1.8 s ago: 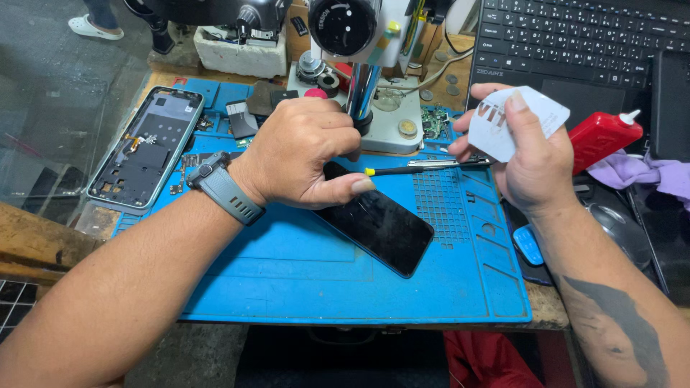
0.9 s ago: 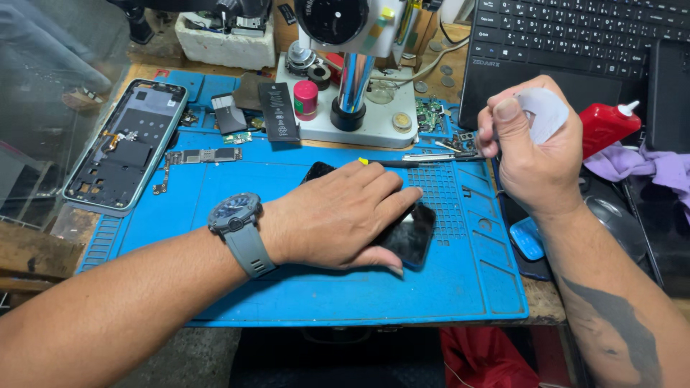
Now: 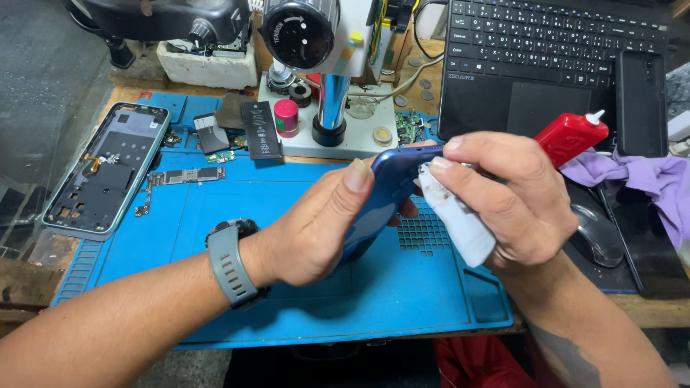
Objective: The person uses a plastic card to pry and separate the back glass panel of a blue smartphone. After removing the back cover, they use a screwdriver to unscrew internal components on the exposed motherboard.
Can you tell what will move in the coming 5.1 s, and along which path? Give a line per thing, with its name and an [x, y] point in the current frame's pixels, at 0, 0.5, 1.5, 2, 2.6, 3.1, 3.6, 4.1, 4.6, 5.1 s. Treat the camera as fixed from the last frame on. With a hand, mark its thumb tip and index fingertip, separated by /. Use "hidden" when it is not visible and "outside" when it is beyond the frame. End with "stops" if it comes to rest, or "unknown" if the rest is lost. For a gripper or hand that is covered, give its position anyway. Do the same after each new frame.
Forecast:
blue smartphone: [377, 202] [390, 197] [416, 209] [422, 212] [418, 221] [359, 177] [361, 165] [355, 177] [351, 177] [358, 183]
white plastic pry card: [457, 217] [456, 223] [466, 254] [469, 259] [472, 267] [498, 149] [476, 133] [453, 170] [411, 189] [427, 192]
left hand: [363, 165]/[424, 172] [372, 184]/[429, 159] [388, 228]/[440, 173] [396, 231]/[440, 181] [388, 240]/[440, 190] [374, 164]/[384, 145] [358, 154]/[356, 116] [344, 178]/[354, 154] [355, 181]/[359, 183] [364, 192]/[378, 182]
right hand: [420, 182]/[439, 161] [423, 183]/[444, 163] [437, 203]/[459, 193] [439, 207]/[465, 197] [430, 213]/[456, 199] [513, 149]/[488, 60] [474, 124]/[477, 119] [418, 169]/[420, 161] [385, 184]/[391, 168] [394, 181]/[400, 166]

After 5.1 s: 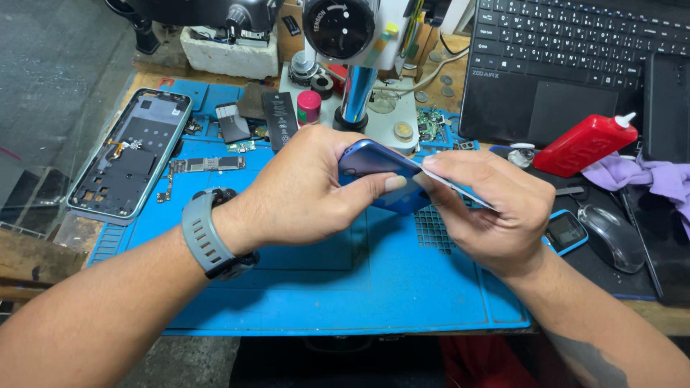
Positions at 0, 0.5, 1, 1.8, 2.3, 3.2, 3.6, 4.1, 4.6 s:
white plastic pry card: [457, 189] [451, 194] [459, 194] [463, 202] [464, 197] [467, 179] [457, 177] [474, 163] [495, 162]
left hand: [394, 186]/[407, 176] [402, 188]/[410, 177] [402, 188]/[415, 173] [402, 198]/[416, 181] [401, 197]/[414, 181] [364, 171]/[374, 162] [368, 171]/[379, 154] [361, 180]/[370, 166] [363, 191]/[361, 167]
right hand: [423, 176]/[431, 161] [425, 180]/[431, 164] [424, 178]/[433, 165] [427, 183]/[436, 172] [424, 183]/[434, 167] [438, 175]/[444, 166] [428, 168]/[435, 159] [445, 154]/[447, 149] [459, 150]/[465, 143]

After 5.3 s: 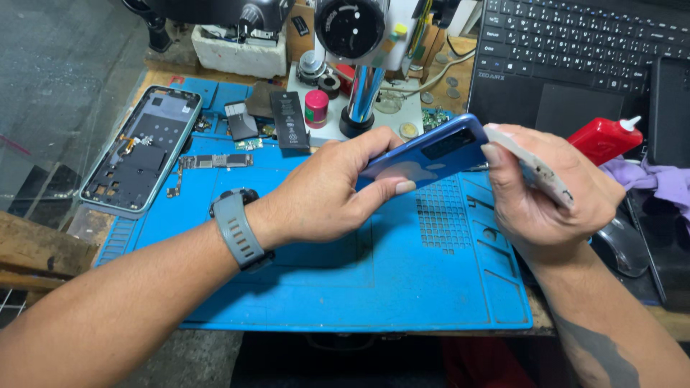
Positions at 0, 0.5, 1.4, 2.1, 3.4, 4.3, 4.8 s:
blue smartphone: [423, 156] [416, 184] [438, 188] [445, 194] [389, 160] [344, 182] [335, 206]
white plastic pry card: [534, 167] [499, 211] [483, 235] [486, 244] [526, 116] [548, 158] [410, 273]
left hand: [406, 188]/[402, 164] [419, 220]/[436, 170] [418, 180]/[466, 175] [421, 198]/[469, 180] [411, 153]/[423, 126] [322, 171]/[340, 155] [326, 205]/[328, 187]
right hand: [487, 141]/[500, 132] [465, 172]/[487, 167] [463, 197]/[478, 178] [462, 202]/[480, 186] [505, 121]/[503, 115] [505, 138]/[501, 146] [380, 277]/[391, 252]

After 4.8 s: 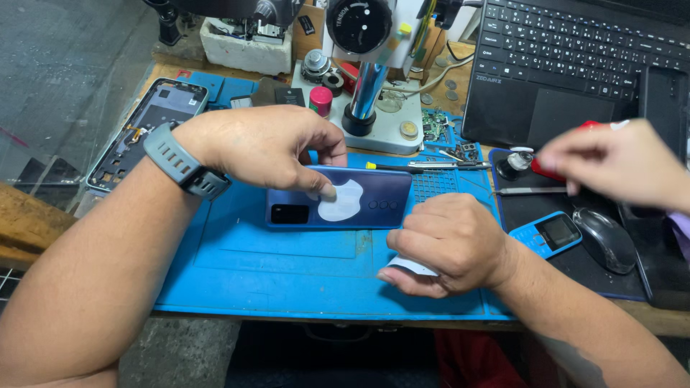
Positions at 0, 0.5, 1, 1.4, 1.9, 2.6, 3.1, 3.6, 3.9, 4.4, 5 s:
blue smartphone: [340, 198] [339, 209] [343, 212] [359, 215] [359, 215] [359, 215] [359, 215] [384, 211] [434, 149] [425, 159] [425, 173]
white plastic pry card: [411, 266] [410, 264] [424, 237] [431, 227] [435, 220] [445, 208] [458, 185] [508, 158] [542, 157] [490, 171] [484, 188]
left hand: [330, 198]/[332, 181] [330, 225]/[331, 185] [336, 228]/[347, 177] [328, 200]/[326, 163] [268, 356]/[256, 321] [262, 356]/[262, 337] [356, 296]/[350, 238] [398, 231]/[411, 186] [445, 150]/[452, 103] [431, 171]/[449, 120] [431, 187]/[448, 143]
right hand: [381, 270]/[393, 245] [383, 267]/[397, 245] [399, 231]/[405, 214] [406, 215]/[416, 202] [413, 208]/[421, 194] [422, 200]/[431, 190] [435, 176]/[442, 169] [483, 135]/[486, 124] [503, 136]/[509, 130] [457, 153]/[461, 149] [453, 169]/[461, 162]

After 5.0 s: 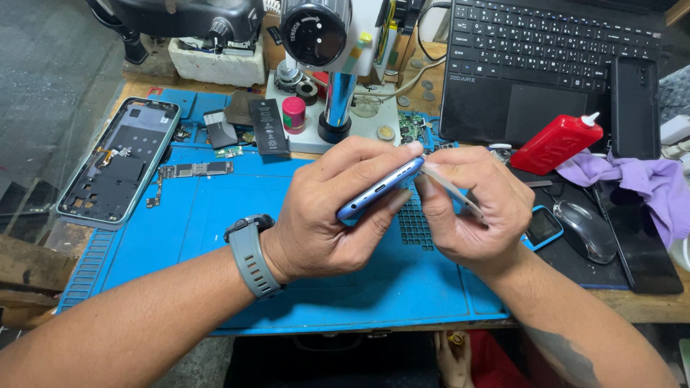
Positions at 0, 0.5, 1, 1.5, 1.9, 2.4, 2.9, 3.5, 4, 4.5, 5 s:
blue smartphone: [381, 189] [377, 191] [375, 207] [376, 212] [376, 216] [379, 221] [370, 168] [349, 207] [362, 209] stops
white plastic pry card: [455, 193] [453, 190] [457, 205] [462, 210] [466, 209] [476, 213] [495, 164] [415, 196] [431, 199] [431, 205] [432, 206]
left hand: [401, 196]/[412, 153] [407, 201]/[407, 161] [406, 214]/[415, 169] [411, 218]/[418, 174] [413, 219]/[421, 174] [413, 230]/[421, 181] [401, 178]/[410, 124] [352, 124]/[422, 153] [371, 145]/[431, 174] [371, 142]/[438, 167] [374, 149]/[397, 217]
right hand: [423, 176]/[431, 168] [421, 176]/[428, 169] [423, 180]/[433, 173] [423, 180]/[433, 176] [424, 179]/[435, 177] [432, 182]/[441, 178] [450, 147]/[462, 137] [385, 180]/[402, 151] [403, 173]/[418, 149] [402, 178]/[419, 154] [396, 178]/[418, 154]

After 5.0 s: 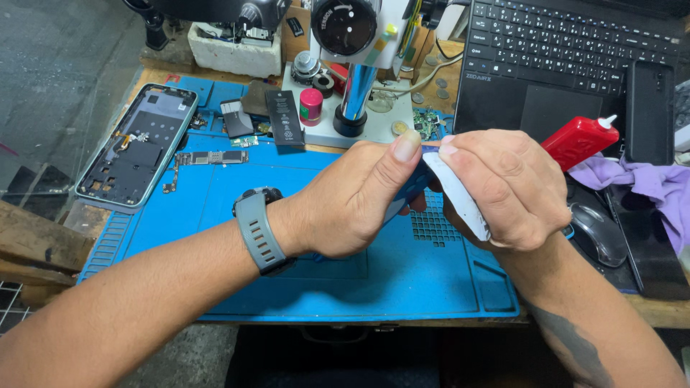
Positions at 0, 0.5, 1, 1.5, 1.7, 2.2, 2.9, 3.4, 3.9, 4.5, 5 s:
blue smartphone: [404, 194] [418, 192] [434, 174] [438, 169] [440, 169] [435, 191] [389, 170] [389, 162] stops
white plastic pry card: [458, 196] [463, 203] [470, 211] [477, 210] [480, 210] [536, 123] [528, 116] [487, 126] [467, 164] stops
left hand: [407, 137]/[418, 207] [415, 149]/[423, 203] [421, 166]/[439, 203] [423, 178]/[469, 188] [429, 176]/[451, 200] [417, 225]/[428, 189] [374, 169]/[381, 141] [393, 159]/[397, 140] [397, 151]/[405, 138] [400, 157]/[404, 138] [403, 157]/[407, 139]
right hand: [422, 168]/[448, 144] [435, 157]/[447, 149] [434, 156]/[447, 157] [436, 154]/[451, 161] [437, 153]/[450, 158] [519, 119]/[494, 113] [538, 102]/[515, 93] [480, 128]/[479, 119] [433, 158]/[437, 149] [427, 161]/[433, 153] [429, 162]/[434, 155]

